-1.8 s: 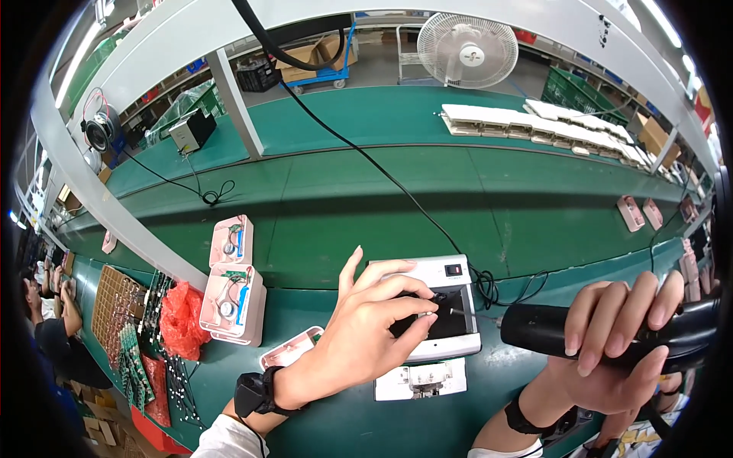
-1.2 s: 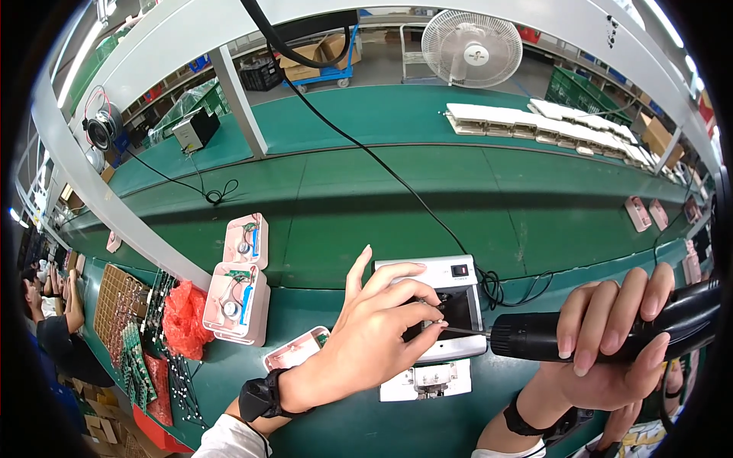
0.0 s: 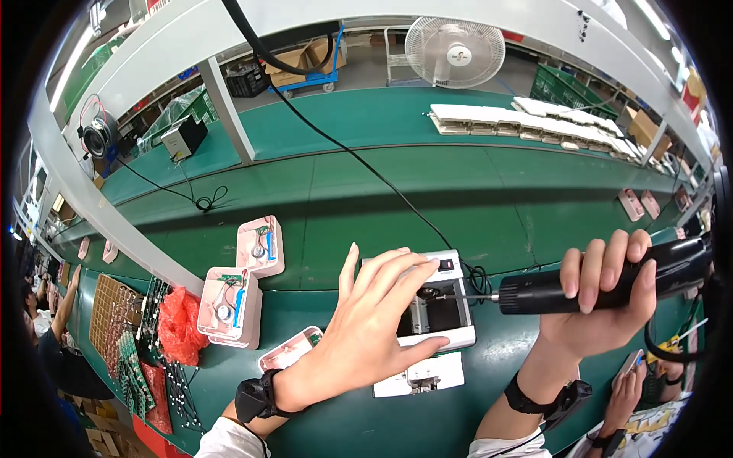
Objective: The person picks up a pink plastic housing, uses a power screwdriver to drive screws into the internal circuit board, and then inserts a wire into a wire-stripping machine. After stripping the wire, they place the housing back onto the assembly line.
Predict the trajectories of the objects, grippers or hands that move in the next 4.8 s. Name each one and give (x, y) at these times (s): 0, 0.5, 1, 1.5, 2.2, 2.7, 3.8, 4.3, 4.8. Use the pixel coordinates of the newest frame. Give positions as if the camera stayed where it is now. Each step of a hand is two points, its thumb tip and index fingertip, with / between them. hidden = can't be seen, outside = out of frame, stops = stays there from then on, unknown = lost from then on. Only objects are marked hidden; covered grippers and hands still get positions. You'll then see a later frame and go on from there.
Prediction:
black electric screwdriver: (596, 284) (631, 297) (647, 302) (653, 307) (657, 313) (650, 300) (639, 339) (519, 452) (544, 279)
pink plastic housing: (260, 246) (260, 246) (260, 246) (260, 246) (260, 246) (335, 241) (322, 274) (316, 297) (307, 324)
left hand: (437, 338)/(436, 273) (435, 355)/(423, 278) (413, 341)/(411, 274) (404, 335)/(405, 277) (442, 337)/(435, 283) (352, 225)/(319, 201) (334, 313)/(296, 251) (320, 329)/(292, 268) (303, 364)/(284, 300)
right hand: (656, 271)/(634, 256) (675, 299)/(661, 296) (677, 297)/(665, 294) (678, 304)/(668, 300) (572, 269)/(573, 258) (687, 293)/(674, 299) (676, 258)/(651, 251) (459, 436)/(507, 392) (507, 270)/(524, 270)

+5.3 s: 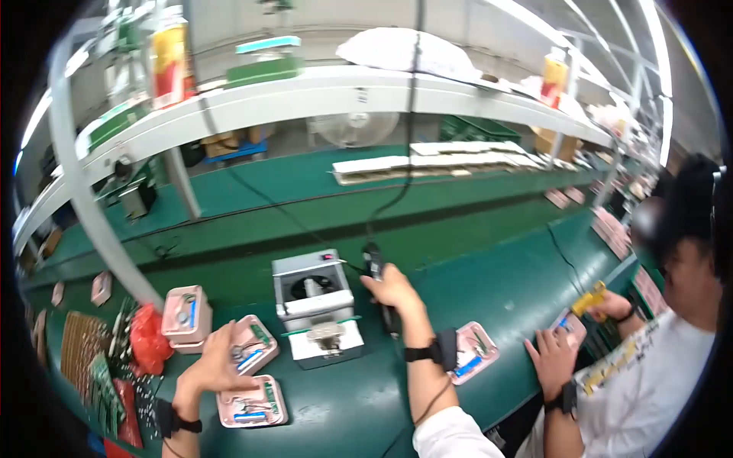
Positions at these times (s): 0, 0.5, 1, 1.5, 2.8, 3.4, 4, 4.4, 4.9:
pink plastic housing: (247, 345) (235, 358) stops
left hand: (255, 388)/(230, 324) (246, 367)/(218, 322) (48, 226)/(47, 220) (76, 159)/(79, 153) (66, 144)/(68, 148) (77, 256)/(67, 249) (306, 310)/(300, 250) (319, 324)/(315, 254) (295, 335)/(297, 265)
right hand: (364, 279)/(382, 279) (373, 285)/(389, 271) (259, 409)/(226, 344) unknown

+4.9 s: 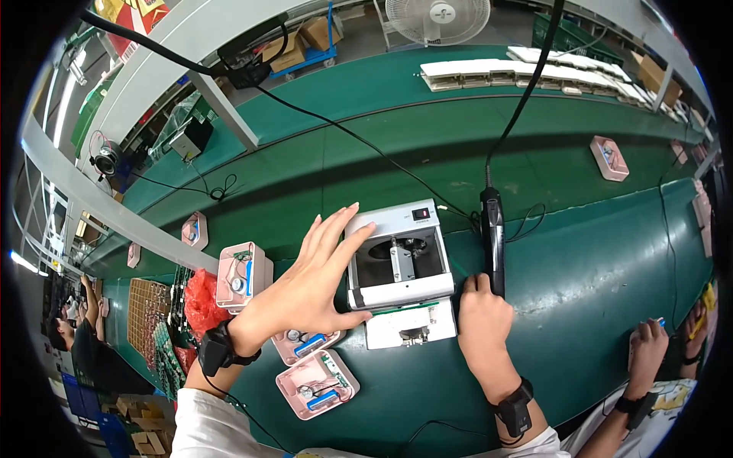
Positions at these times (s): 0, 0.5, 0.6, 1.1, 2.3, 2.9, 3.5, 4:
thin green stick: (407, 306) hidden hidden hidden (420, 366) (416, 356) (422, 357) (449, 383)
left hand: (368, 316)/(373, 224) (381, 324)/(375, 248) (379, 327)/(370, 249) (376, 333)/(373, 250) (369, 322)/(373, 256) (372, 323)/(379, 268) (372, 331)/(383, 275) (372, 331)/(382, 273)
right hand: (475, 306)/(474, 288) (484, 323)/(482, 315) (485, 327)/(485, 319) (477, 322)/(478, 317) (429, 389)/(433, 391) (431, 374)/(431, 374) (434, 378)/(435, 380) (482, 407)/(484, 403)

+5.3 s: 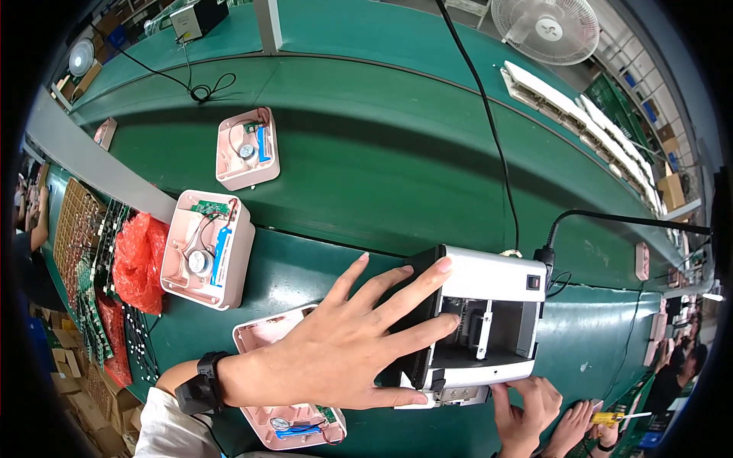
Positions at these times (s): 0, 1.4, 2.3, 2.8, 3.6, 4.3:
pink plastic housing: (247, 149) (271, 146) (125, 205) (136, 218) (164, 244) (164, 244)
thin green stick: (493, 387) (462, 367) stops
left hand: (418, 397)/(448, 321) (303, 148)/(245, 108) (139, 234)/(106, 170) unknown
right hand: (499, 381)/(512, 382) (514, 347)/(511, 348) (510, 339)/(508, 339) (510, 329)/(508, 325) (514, 327)/(511, 325) (517, 330)/(514, 331)

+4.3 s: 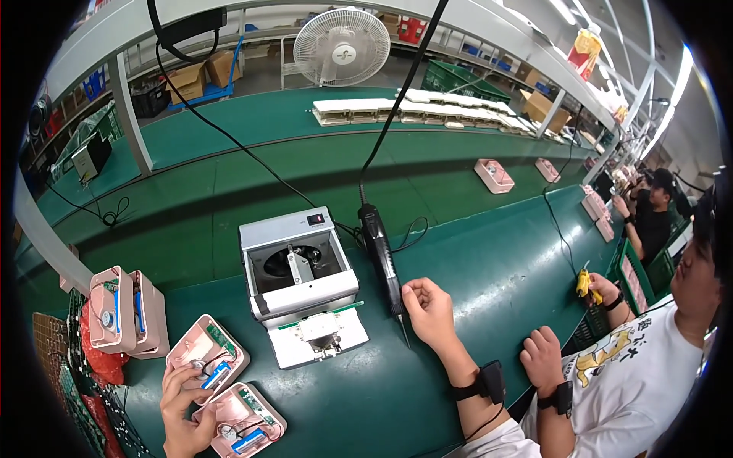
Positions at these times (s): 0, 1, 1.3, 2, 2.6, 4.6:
pink plastic housing: (207, 357) (243, 386) (243, 386) (242, 387) (221, 377) (240, 383)
left hand: (212, 412)/(208, 399) (242, 434)/(241, 426) unknown
right hand: (404, 287)/(405, 291) (410, 287)/(410, 289) (399, 300)/(406, 287) (400, 304)/(408, 282) (405, 304)/(411, 283) (438, 320)/(444, 305)

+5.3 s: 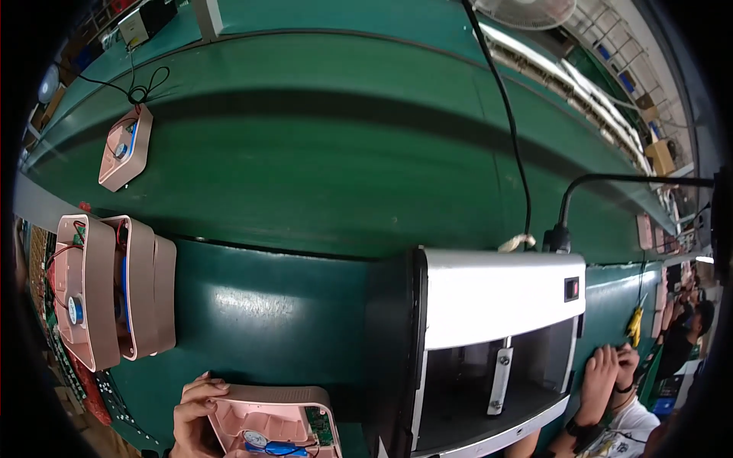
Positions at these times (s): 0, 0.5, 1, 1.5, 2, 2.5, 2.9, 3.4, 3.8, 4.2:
silver screw feeder machine: (487, 349) (487, 349) (468, 318) (513, 382) (513, 397) (472, 351) (473, 365) (437, 388) (444, 388) (468, 377)
pink plastic housing: (273, 424) (285, 444) stops
left hand: (246, 451)/(212, 399) (239, 449)/(189, 368) (442, 333)/(437, 204) (425, 432)/(513, 283) (420, 446)/(522, 349) (447, 361)/(421, 247) (392, 444)/(463, 283) outside/(389, 228) (438, 456)/(379, 191) (458, 431)/(407, 210)
right hand: (529, 361)/(531, 355) (557, 356)/(564, 331) (579, 273)/(541, 224) (611, 394)/(645, 298) (610, 399)/(644, 305) (563, 302)/(558, 241) (521, 440)/(572, 288) (536, 409)/(523, 246) (578, 386)/(535, 227) (597, 353)/(544, 229)

